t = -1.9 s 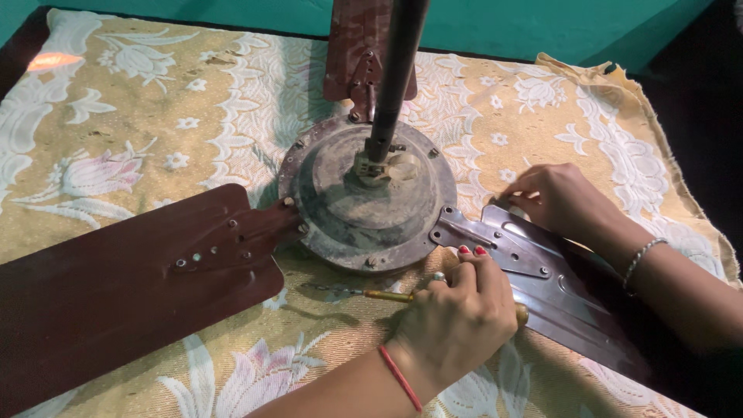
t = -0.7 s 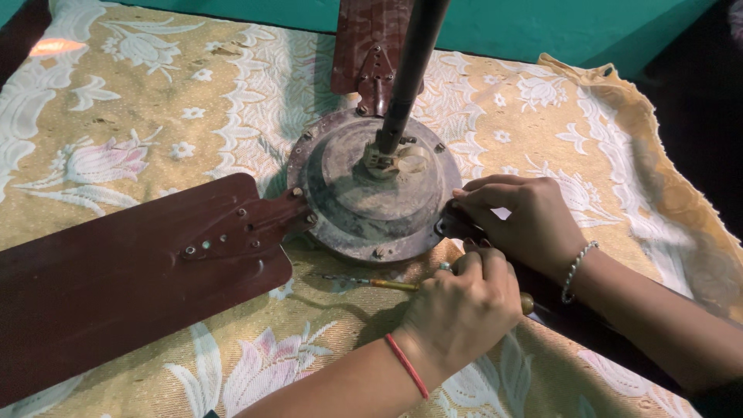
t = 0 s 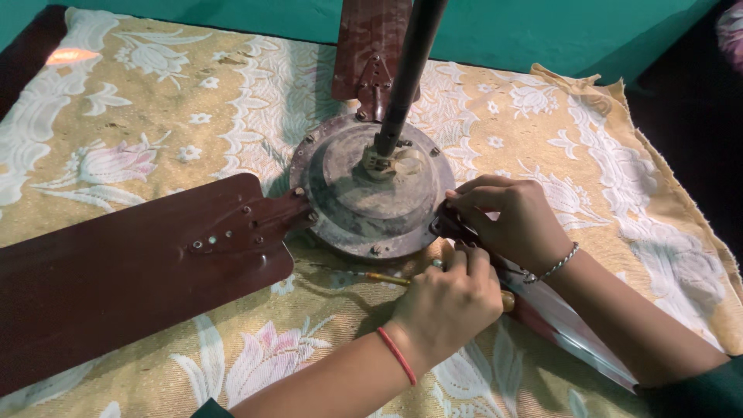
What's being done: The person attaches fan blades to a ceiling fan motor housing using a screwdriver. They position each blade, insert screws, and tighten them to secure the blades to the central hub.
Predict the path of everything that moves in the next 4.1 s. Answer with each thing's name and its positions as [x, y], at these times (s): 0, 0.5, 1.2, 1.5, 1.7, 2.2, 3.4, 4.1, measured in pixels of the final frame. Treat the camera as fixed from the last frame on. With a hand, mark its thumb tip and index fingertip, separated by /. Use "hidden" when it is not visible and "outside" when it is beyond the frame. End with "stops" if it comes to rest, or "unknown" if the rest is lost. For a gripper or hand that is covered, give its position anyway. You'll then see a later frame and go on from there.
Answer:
yellow-handled screwdriver: [404, 282] [461, 133] [455, 113] [490, 85] [522, 80] [489, 160] [535, 94] [538, 95]
glossy brown fan blade: [586, 337] [599, 318] [619, 311] [621, 308] [623, 311] [623, 313] [623, 313] [629, 314]
left hand: [474, 280]/[465, 281] [524, 144]/[448, 144] [534, 84]/[454, 100] [553, 68]/outside [553, 83]/outside [543, 84]/outside [594, 43]/outside [619, 33]/outside

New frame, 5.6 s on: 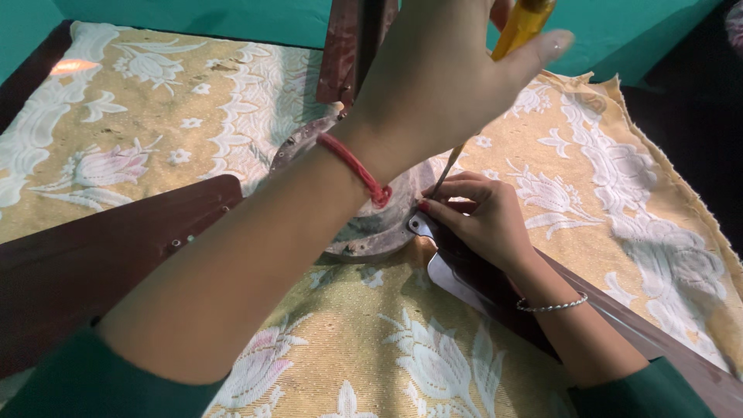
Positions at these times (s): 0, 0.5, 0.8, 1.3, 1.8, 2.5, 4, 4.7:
yellow-handled screwdriver: [488, 87] [483, 98] [479, 81] [478, 98] [477, 104] [473, 110] [484, 96] [482, 96]
glossy brown fan blade: [604, 318] [610, 319] [616, 324] [640, 343] [650, 325] [658, 328] [659, 322] [660, 320]
small metal screw: [421, 199] [420, 198] [424, 199] [430, 208] stops
left hand: [544, 45]/[517, 14] [556, 34]/outside [538, 30]/outside [533, 35]/outside [540, 32]/outside [539, 29]/outside [554, 29]/outside [551, 19]/outside
right hand: [427, 204]/[422, 194] [427, 204]/[423, 196] [427, 205]/[423, 196] [476, 351]/[493, 215] [504, 333]/[486, 214] [507, 332]/[486, 213] stops

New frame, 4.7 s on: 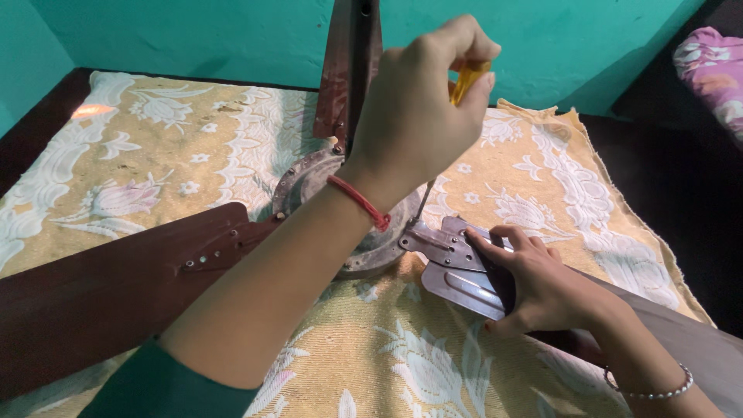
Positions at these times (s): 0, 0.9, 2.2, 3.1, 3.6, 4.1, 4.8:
glossy brown fan blade: [621, 319] [621, 321] [615, 320] [618, 317] [625, 317] [630, 321] [638, 326]
left hand: [499, 72]/[491, 48] [519, 88]/[497, 64] [517, 85]/[508, 69] [506, 84]/[487, 63] [500, 83]/[489, 58] [511, 76]/[510, 48] [509, 88]/[503, 75]
right hand: [492, 335]/[467, 227] [497, 336]/[466, 230] [495, 336]/[468, 228] [496, 335]/[467, 228] [496, 335]/[466, 228] [494, 338]/[468, 229] [507, 339]/[469, 229]

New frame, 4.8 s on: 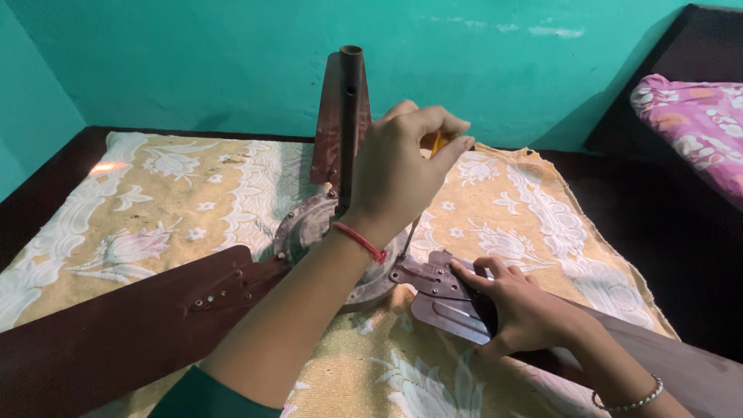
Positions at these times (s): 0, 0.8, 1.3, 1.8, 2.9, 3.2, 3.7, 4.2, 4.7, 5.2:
glossy brown fan blade: [606, 343] [602, 347] [621, 352] [605, 342] [602, 341] [600, 341] [596, 335] stops
left hand: [465, 139]/[460, 129] [477, 146]/[461, 136] [479, 145]/[481, 134] [464, 138]/[456, 116] [460, 143]/[456, 128] [444, 138]/[440, 118] [462, 140]/[454, 132] [446, 136]/[441, 117] [460, 146]/[445, 126] [447, 153]/[444, 117]

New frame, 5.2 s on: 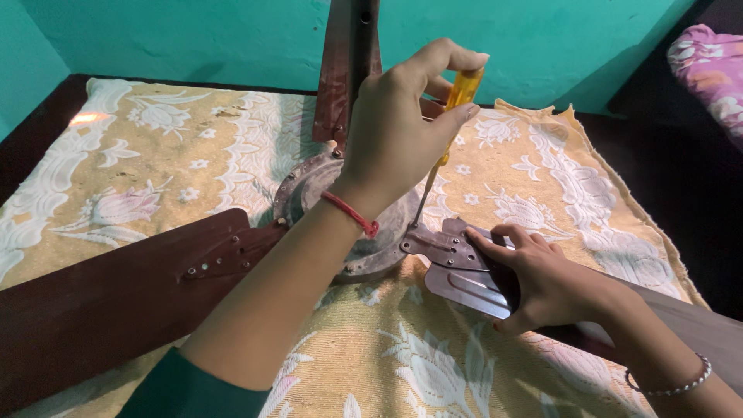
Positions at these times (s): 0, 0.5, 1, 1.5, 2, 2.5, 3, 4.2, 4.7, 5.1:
yellow-handled screwdriver: [448, 137] [448, 138] [453, 136] [438, 142] [309, 109] [337, 163] [335, 169] [336, 161] [342, 170] [371, 187]
glossy brown fan blade: [625, 310] [622, 310] [623, 311] [627, 312] [620, 311] [615, 311] [617, 313] [619, 313] [603, 312] [603, 312]
left hand: [479, 105]/[480, 58] [479, 107]/[477, 66] [481, 110]/[483, 68] [462, 99]/[466, 54] [355, 77]/[323, 47] [381, 105]/[359, 91] [379, 112]/[359, 106] [377, 117]/[352, 103] [374, 137]/[363, 140] [394, 173]/[380, 172]
right hand: [501, 337]/[465, 227] [505, 335]/[465, 227] [503, 336]/[466, 228] [501, 336]/[463, 227] [486, 339]/[465, 227] [490, 339]/[465, 232] [493, 337]/[467, 232] [484, 340]/[470, 229] [457, 350]/[448, 317] [439, 314]/[452, 273]

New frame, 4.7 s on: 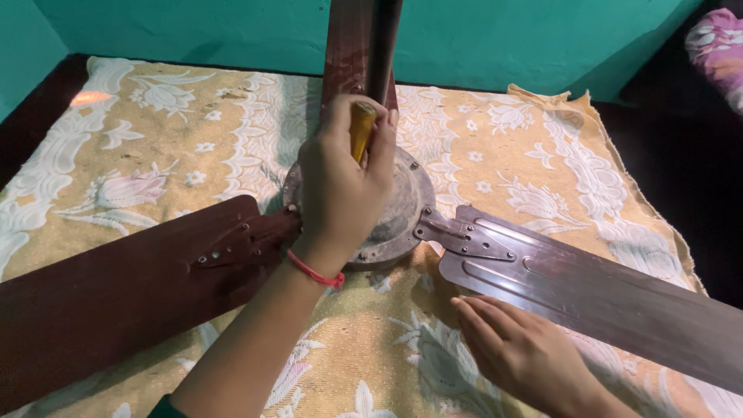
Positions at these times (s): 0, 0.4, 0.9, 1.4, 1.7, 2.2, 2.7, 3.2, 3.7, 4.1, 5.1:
yellow-handled screwdriver: [358, 151] [385, 169] [370, 172] [309, 130] [340, 126] [353, 127] [349, 126] [352, 127] [290, 126] [105, 145] [252, 277]
glossy brown fan blade: [621, 302] [621, 302] [621, 302] [621, 302] [612, 297] [627, 240] [619, 210] [588, 150] [574, 167] [549, 200] [592, 259]
ceiling fan motor with rod and blades: [360, 204] [360, 204] [360, 204] [360, 204] [360, 204] [368, 202] [365, 202] [368, 199] [374, 200] [374, 191] [360, 207]
left hand: [392, 116]/[380, 119] [410, 155]/[395, 154] [393, 162]/[379, 151] [362, 113]/[322, 85] [373, 115]/[374, 79] [389, 108]/[380, 79] [386, 106]/[379, 75] [386, 107]/[377, 75] [328, 98]/[329, 87] [47, 41]/[92, 65] [170, 224]/[190, 236]
right hand: [468, 335]/[459, 303] [448, 300]/[461, 259] [433, 271]/[447, 218] [470, 335]/[480, 287] [524, 309]/[505, 310] [532, 271]/[524, 270] [540, 254]/[532, 254] [532, 205]/[526, 210] [543, 210]/[545, 225] [542, 224]/[532, 228] [512, 340]/[513, 298]

